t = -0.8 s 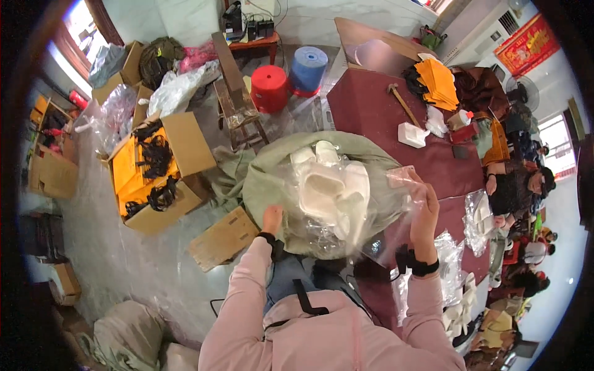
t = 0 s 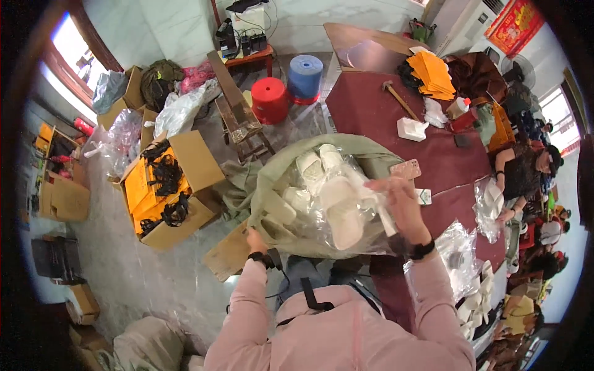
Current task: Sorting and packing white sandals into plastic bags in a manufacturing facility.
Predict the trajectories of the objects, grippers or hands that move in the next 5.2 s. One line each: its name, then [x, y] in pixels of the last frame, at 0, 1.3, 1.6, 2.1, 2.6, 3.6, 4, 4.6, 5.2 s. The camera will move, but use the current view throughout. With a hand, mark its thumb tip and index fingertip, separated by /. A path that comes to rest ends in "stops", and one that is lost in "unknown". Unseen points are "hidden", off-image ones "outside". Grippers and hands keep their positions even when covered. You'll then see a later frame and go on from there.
large green woven sack: [320, 197] [327, 196] [330, 199] [335, 197] [342, 192] [331, 197] [330, 193] [335, 184] [333, 183]
left hand: [252, 223]/[260, 224] [254, 224]/[261, 220] [246, 228]/[246, 226] [253, 193]/[250, 192] [266, 180]/[265, 175] [258, 167]/[257, 165] [244, 166]/[249, 166] [250, 141]/[244, 143] [272, 133]/[262, 122]
right hand: [391, 183]/[379, 188] [304, 258]/[297, 240] [317, 269]/[317, 268] [337, 284]/[337, 281] [348, 273]/[348, 272] [337, 283]/[338, 282] [339, 278]/[343, 277] [351, 267]/[355, 264] [374, 209]/[377, 197]

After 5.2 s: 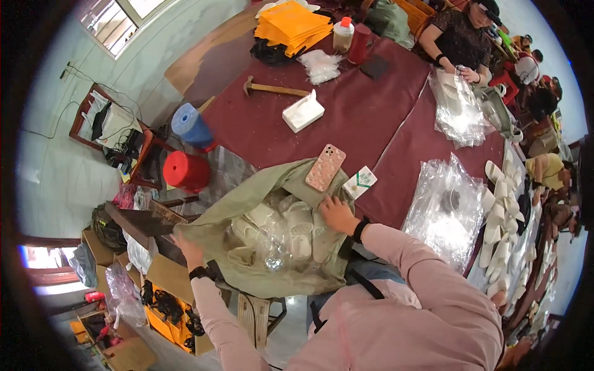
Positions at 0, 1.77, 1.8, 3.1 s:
large green woven sack: [271, 230] [279, 227] [279, 229] [304, 254]
left hand: [191, 234]/[179, 228] [319, 272]/[313, 259] [320, 279]/[314, 265] [351, 288]/[341, 285]
right hand: [328, 219]/[324, 205] [356, 193]/[351, 180] [354, 195]/[348, 183] [420, 251]/[430, 237]

